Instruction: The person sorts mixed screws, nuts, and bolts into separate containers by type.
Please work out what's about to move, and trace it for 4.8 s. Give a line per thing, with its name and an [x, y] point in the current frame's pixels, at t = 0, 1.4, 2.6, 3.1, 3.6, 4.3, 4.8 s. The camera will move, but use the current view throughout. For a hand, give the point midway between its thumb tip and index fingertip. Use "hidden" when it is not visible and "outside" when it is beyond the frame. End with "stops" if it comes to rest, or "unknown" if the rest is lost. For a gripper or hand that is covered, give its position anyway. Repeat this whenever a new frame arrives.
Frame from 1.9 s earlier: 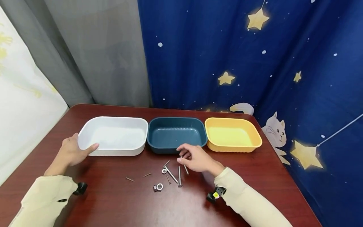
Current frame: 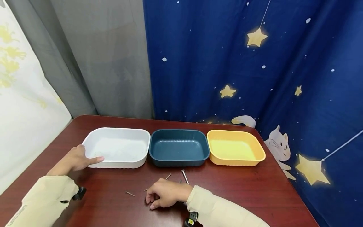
right hand: [146, 208] [134, 175] [131, 141] [132, 142] [133, 143] [129, 140] [133, 163]

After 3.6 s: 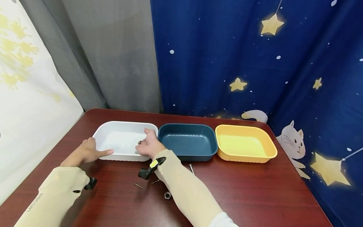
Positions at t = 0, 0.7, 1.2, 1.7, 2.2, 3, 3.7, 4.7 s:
large steel hex nut: [167, 195] [167, 195] [167, 195] [167, 195] [167, 195] [156, 182] [144, 149] [138, 140]
right hand: [140, 137] [136, 134] [140, 158] [157, 191] [164, 199] [151, 185] [140, 147] [138, 133]

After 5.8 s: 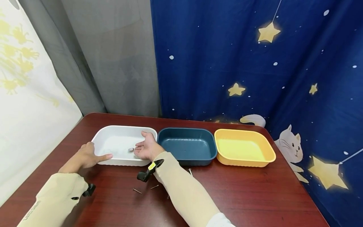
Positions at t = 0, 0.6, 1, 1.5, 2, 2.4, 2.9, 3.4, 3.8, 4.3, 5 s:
large steel hex nut: [131, 150] [120, 153] stops
small steel hex nut: [172, 184] [172, 184] [172, 184] [172, 184] [172, 184] [171, 184] [171, 184] hidden hidden hidden [140, 148]
right hand: [134, 140] [133, 137] [137, 136] [142, 144] [151, 168] [160, 185] [166, 186] [164, 183] [158, 177] [144, 164] [137, 143]

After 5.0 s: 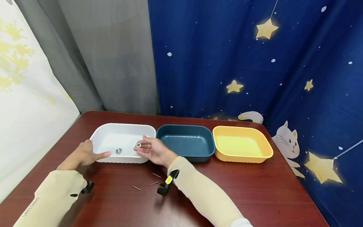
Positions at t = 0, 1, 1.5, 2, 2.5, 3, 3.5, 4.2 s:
small steel hex nut: [138, 145] [134, 142] [133, 144] [132, 147] stops
right hand: [135, 140] [133, 135] [132, 137] [131, 139] [131, 139] [132, 137] [135, 127] [152, 130]

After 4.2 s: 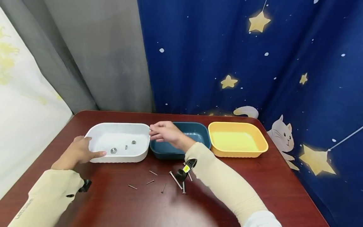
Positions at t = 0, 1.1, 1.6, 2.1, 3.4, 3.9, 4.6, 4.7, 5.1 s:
long steel bolt: [184, 185] [184, 185] [183, 186] [184, 183] [180, 157] [180, 141] stops
right hand: [146, 128] [177, 173] [177, 180] [178, 180] [176, 154] [174, 140] [177, 141] stops

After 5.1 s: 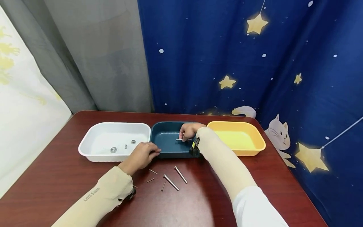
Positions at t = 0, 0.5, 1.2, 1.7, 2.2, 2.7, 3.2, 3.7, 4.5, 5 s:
long steel bolt: [181, 175] [181, 175] [181, 175] [181, 175] [181, 175] [181, 175] [181, 175] [181, 176] [179, 172] [177, 164]
right hand: [179, 141] [179, 140] [181, 140] [181, 137] [182, 140] [183, 150] [178, 165] [175, 175] [177, 172] [175, 165]

